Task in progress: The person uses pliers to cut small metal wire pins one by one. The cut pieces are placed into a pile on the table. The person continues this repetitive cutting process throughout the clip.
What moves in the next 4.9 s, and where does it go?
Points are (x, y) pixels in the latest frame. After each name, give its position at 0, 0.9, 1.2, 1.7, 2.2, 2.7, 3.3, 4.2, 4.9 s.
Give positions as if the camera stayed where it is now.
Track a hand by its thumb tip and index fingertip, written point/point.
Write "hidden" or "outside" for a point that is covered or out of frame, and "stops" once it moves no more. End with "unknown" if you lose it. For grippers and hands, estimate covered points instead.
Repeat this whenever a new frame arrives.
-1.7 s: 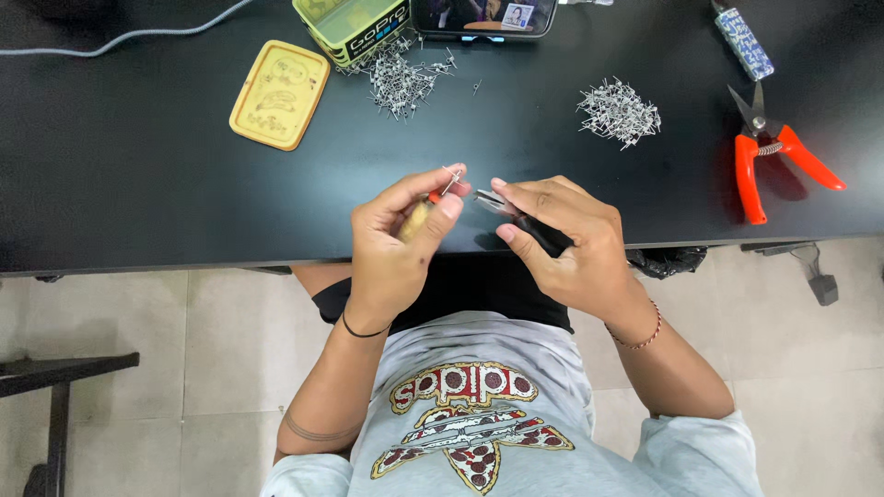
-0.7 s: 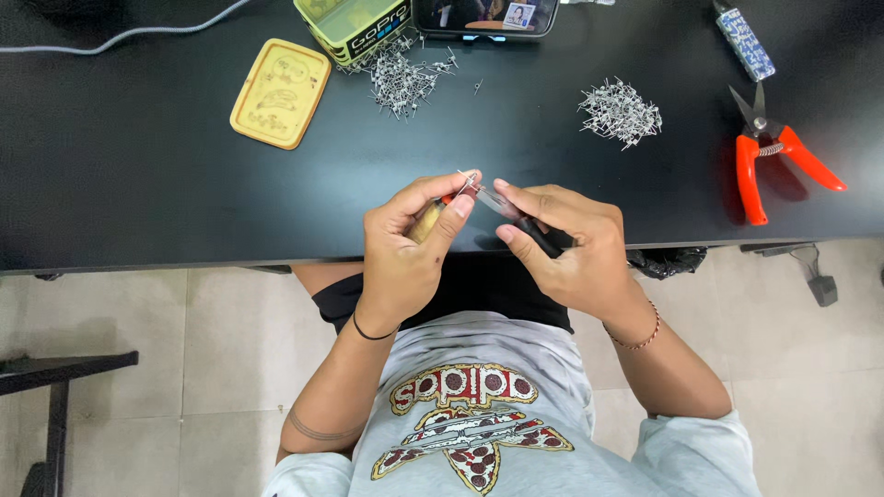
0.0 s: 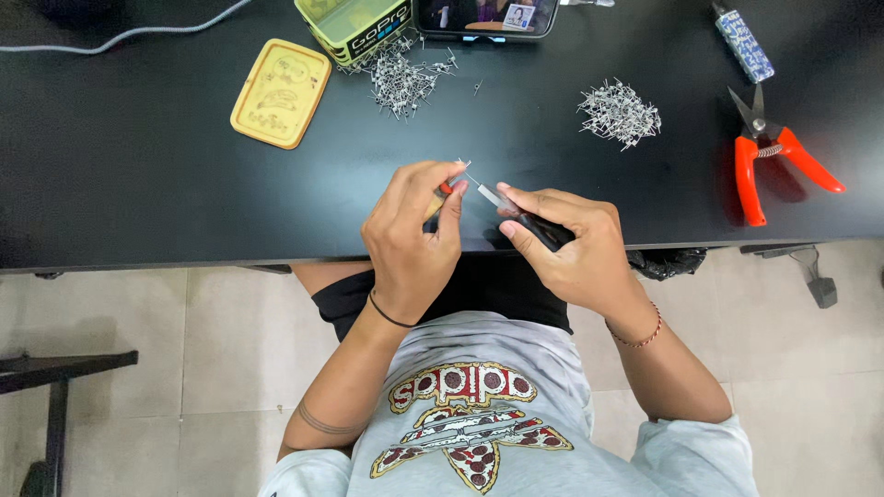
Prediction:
black-handled pliers: (528, 221) (531, 220) (532, 218) (528, 224) (532, 222) (547, 219) (608, 151) (564, 188) (531, 204)
small wooden-handled tool with red collar: (437, 202) (434, 215) (446, 224) (450, 235) (437, 218) (404, 175) (405, 180) (468, 228) (441, 223)
small metal pin: (468, 171) (475, 186) (485, 183) (476, 195) (481, 190) hidden hidden hidden hidden
small metal pin: hidden hidden hidden hidden hidden hidden hidden (515, 188) (487, 195)
left hand: (460, 180)/(459, 164) (462, 194)/(470, 181) (481, 195)/(475, 174) (458, 198)/(475, 194) (475, 193)/(476, 183) (427, 161)/(410, 112) (427, 166)/(401, 115) (509, 216)/(514, 187) (478, 205)/(485, 184)
right hand: (506, 222)/(500, 193) (508, 223)/(502, 200) (511, 221)/(507, 197) (507, 229)/(500, 205) (512, 228)/(505, 202) (528, 220)/(524, 198) (598, 159)/(587, 148) (513, 191)/(513, 180) (512, 225)/(512, 193)

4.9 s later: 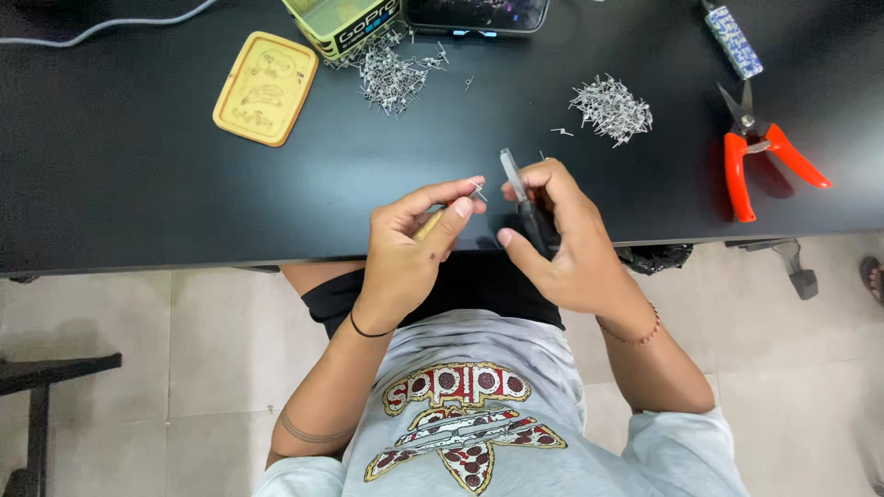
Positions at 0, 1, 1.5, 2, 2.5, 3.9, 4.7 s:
black-handled pliers: (524, 202) (515, 225) stops
small wooden-handled tool with red collar: (432, 221) (418, 223) (416, 216) (407, 219) (414, 218) (423, 230) (421, 219)
small metal pin: (479, 192) (463, 192) (462, 190) (451, 181) (458, 183) stops
left hand: (470, 203)/(477, 181) (453, 197)/(463, 195) (455, 194)/(453, 199) (447, 196)/(452, 175) (456, 197)/(454, 176) (446, 196)/(459, 183) (460, 197)/(460, 171)
right hand: (505, 223)/(505, 190) (494, 228)/(489, 198) stops

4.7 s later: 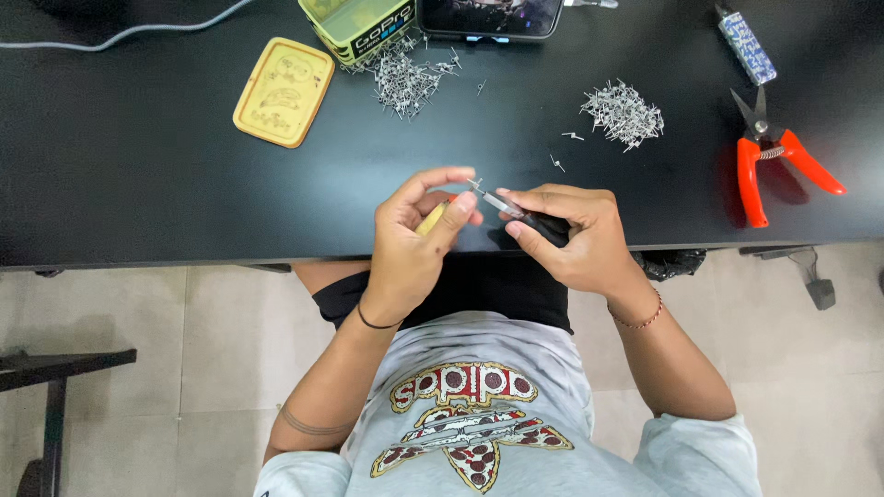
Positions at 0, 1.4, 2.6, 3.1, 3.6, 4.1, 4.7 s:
black-handled pliers: (528, 218) (562, 254) (617, 164) (579, 161) (598, 197) (547, 207) (534, 224)
small wooden-handled tool with red collar: (434, 217) (431, 238) (403, 179) (583, 465) (485, 236) (447, 219) (432, 220)
small metal pin: (475, 185) (467, 231) hidden hidden hidden hidden hidden
small metal pin: (557, 163) (557, 163) (557, 163) (545, 182) (533, 202) (488, 192) (476, 190)
left hand: (472, 195)/(473, 170) (464, 232)/(456, 209) (431, 158)/(407, 94) outside (525, 232)/(532, 199) (481, 199)/(490, 182) (472, 199)/(473, 188)
right hand: (508, 221)/(502, 199) (533, 258)/(533, 226) (600, 165)/(606, 157) (566, 161)/(574, 170) (530, 210)/(549, 201) (525, 226)/(531, 195) (507, 228)/(505, 195)

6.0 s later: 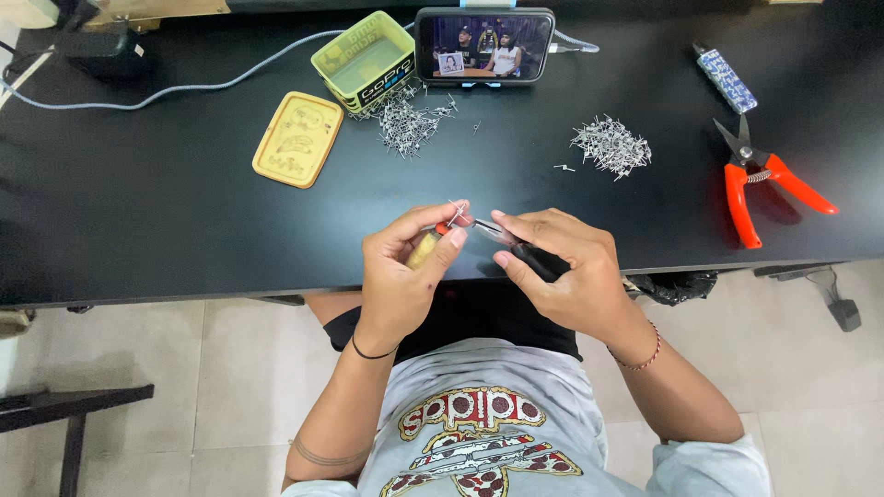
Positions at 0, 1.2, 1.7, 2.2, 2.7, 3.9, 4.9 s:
black-handled pliers: (525, 250) (524, 245) (529, 244) (530, 246) (528, 249) (536, 250) (590, 172)
small wooden-handled tool with red collar: (428, 243) (437, 233) (443, 252) (449, 250) (452, 263) (438, 249) (416, 212)
small metal pin: (460, 210) (467, 204) (477, 212) (481, 215) (477, 222) (476, 220) hidden
left hand: (463, 232)/(460, 206) (462, 218)/(461, 199) (472, 221)/(472, 206) (479, 228)/(473, 210) (464, 231)/(476, 221) (474, 225)/(474, 217) (437, 195)/(403, 138)
right hand: (496, 252)/(494, 222) (507, 250)/(500, 226) (511, 249)/(501, 227) (511, 251)/(502, 228) (509, 257)/(500, 234) (514, 258)/(508, 230) (579, 178)/(585, 177)

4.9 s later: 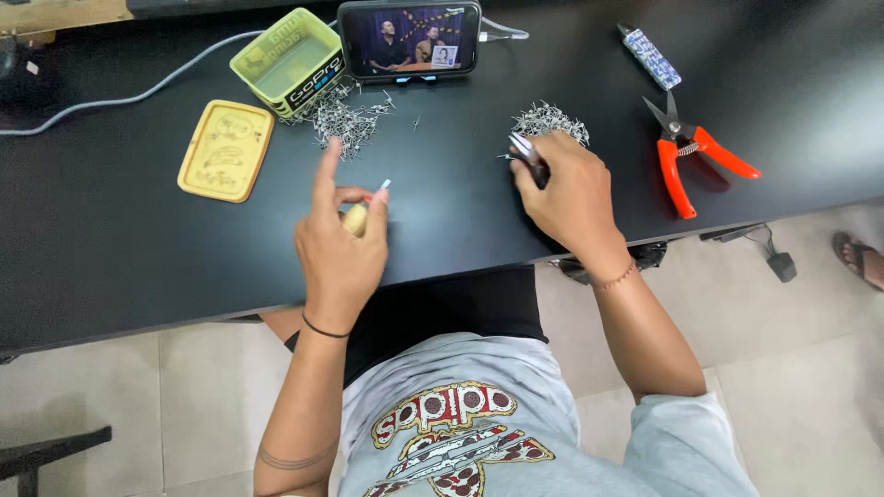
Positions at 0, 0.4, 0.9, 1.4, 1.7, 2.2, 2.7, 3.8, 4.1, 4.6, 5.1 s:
black-handled pliers: (530, 159) (515, 187) (490, 214) (463, 238) (464, 242) (458, 244) (461, 243) (461, 238) (460, 238) (467, 242) (468, 247)
small wooden-handled tool with red collar: (358, 217) (408, 246) (396, 249) (368, 249) (370, 251) (371, 246) (360, 249) (372, 234) (381, 234) (384, 249) (382, 261)
small metal pin: (507, 156) (470, 188) (437, 209) (403, 214) (407, 217) (403, 215) (398, 211) (401, 202) (402, 200) (411, 215) (414, 226)
left hand: (378, 197)/(334, 140) (443, 231)/(441, 198) (433, 222)/(434, 200) (403, 223)/(401, 211) (406, 224)/(404, 212) (399, 220)/(397, 224) (388, 221)/(398, 204) (398, 212)/(388, 195) (398, 211)/(396, 197) (413, 228)/(403, 207) (402, 235)/(412, 223)
right hand: (521, 166)/(527, 164) (476, 192)/(477, 184) (446, 221)/(454, 199) (443, 248)/(433, 216) (441, 250)/(432, 221) (439, 250)/(427, 222) (440, 248)/(430, 219) (443, 242)/(433, 218) (443, 242)/(433, 219) (448, 247)/(437, 221) (446, 257)/(436, 231)

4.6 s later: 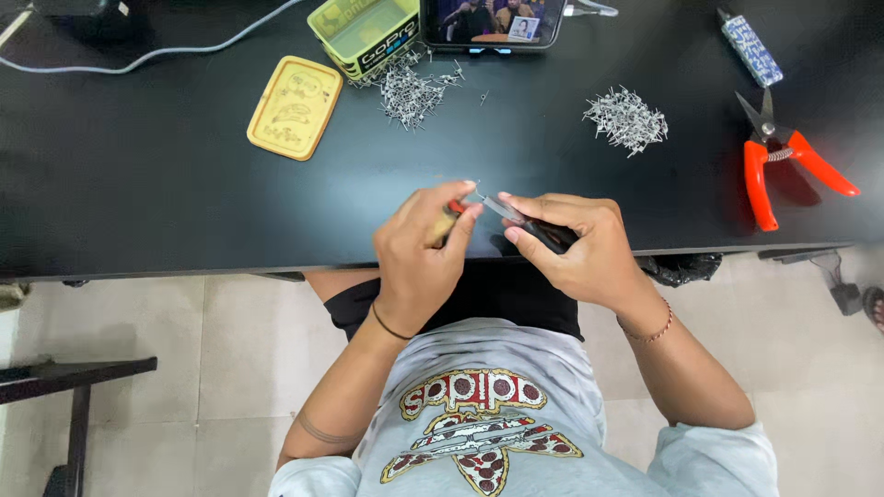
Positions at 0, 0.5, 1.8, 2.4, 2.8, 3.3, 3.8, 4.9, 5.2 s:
black-handled pliers: (530, 225) (531, 231) (537, 225) (535, 232) (565, 282) (552, 332) (579, 251) (652, 163) (664, 185)
small wooden-handled tool with red collar: (445, 222) (439, 235) (433, 224) (437, 229) (436, 267) (464, 324) (430, 207) (413, 190) (455, 233)
small metal pin: (478, 191) (478, 203) (476, 195) (481, 204) (470, 274) (489, 338) (465, 177) hidden hidden
left hand: (476, 205)/(469, 182) (464, 211)/(474, 200) (472, 204)/(470, 192) (472, 210)/(477, 217) (480, 271)/(480, 273) (491, 336)/(496, 325) (455, 192)/(458, 181) (438, 175)/(434, 160) (492, 212)/(505, 185)
right hand: (509, 228)/(502, 201) (506, 238)/(499, 211) (513, 228)/(509, 203) (513, 237)/(506, 208) (534, 283)/(528, 249) (542, 333)/(531, 301) (556, 256)/(552, 223) (639, 169)/(636, 164) (613, 178)/(606, 176)

